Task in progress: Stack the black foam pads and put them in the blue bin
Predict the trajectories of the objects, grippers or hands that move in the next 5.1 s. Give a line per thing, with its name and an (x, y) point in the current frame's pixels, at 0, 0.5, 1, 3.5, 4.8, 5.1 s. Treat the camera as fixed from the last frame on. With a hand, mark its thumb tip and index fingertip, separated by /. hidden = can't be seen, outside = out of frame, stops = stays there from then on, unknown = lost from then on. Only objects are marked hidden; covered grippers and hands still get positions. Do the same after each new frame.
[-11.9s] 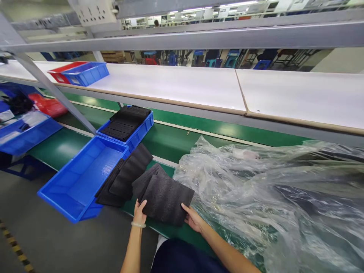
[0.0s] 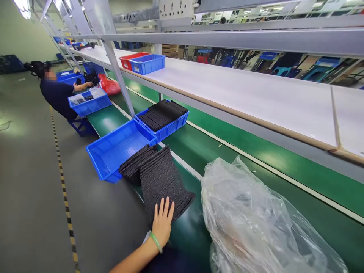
large stack of black foam pads: (159, 180) (163, 184) (162, 188) (155, 188) stops
left hand: (168, 220)/(175, 203) (173, 215)/(168, 192) (142, 169)/(138, 161) (145, 155)/(142, 150) (164, 228)/(157, 204) (165, 229)/(157, 204)

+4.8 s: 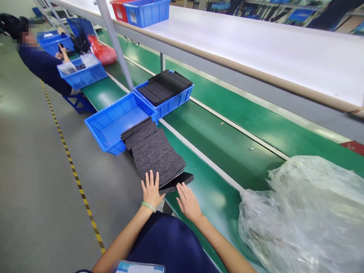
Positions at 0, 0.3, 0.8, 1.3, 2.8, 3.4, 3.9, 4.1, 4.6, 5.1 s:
right hand: (179, 198)/(177, 184) (173, 191)/(174, 177) (171, 186)/(174, 183) (167, 182)/(169, 170) (161, 172)/(165, 167) (160, 168)/(161, 160) (159, 167)/(161, 161) (157, 164)/(158, 154) (155, 163)/(159, 159) (153, 159)/(155, 150)

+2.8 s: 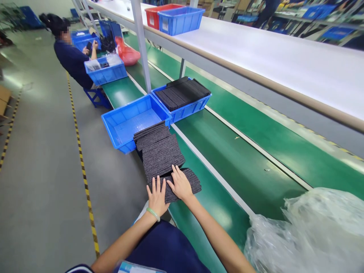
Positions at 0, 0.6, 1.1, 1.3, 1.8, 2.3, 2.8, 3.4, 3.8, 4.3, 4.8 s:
right hand: (168, 179)/(172, 174) (168, 174)/(170, 167) (167, 173)/(170, 168) (165, 169)/(167, 159) (163, 168)/(167, 165) (162, 164)/(165, 154) (160, 162)/(164, 158) (158, 157)/(161, 147) (157, 155)/(162, 153) (155, 150)/(159, 140) (155, 148)/(159, 147)

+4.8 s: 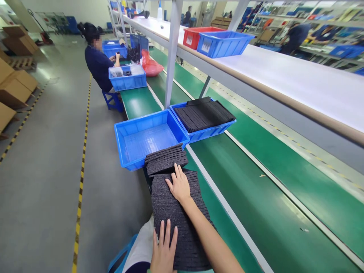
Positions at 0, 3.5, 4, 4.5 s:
large stack of black foam pads: (176, 206) hidden hidden (173, 198)
small stack of black foam pads: hidden (159, 144) (265, 245) (239, 265)
right hand: (167, 178)/(172, 176) (180, 147)/(180, 142) outside (248, 257)/(242, 241)

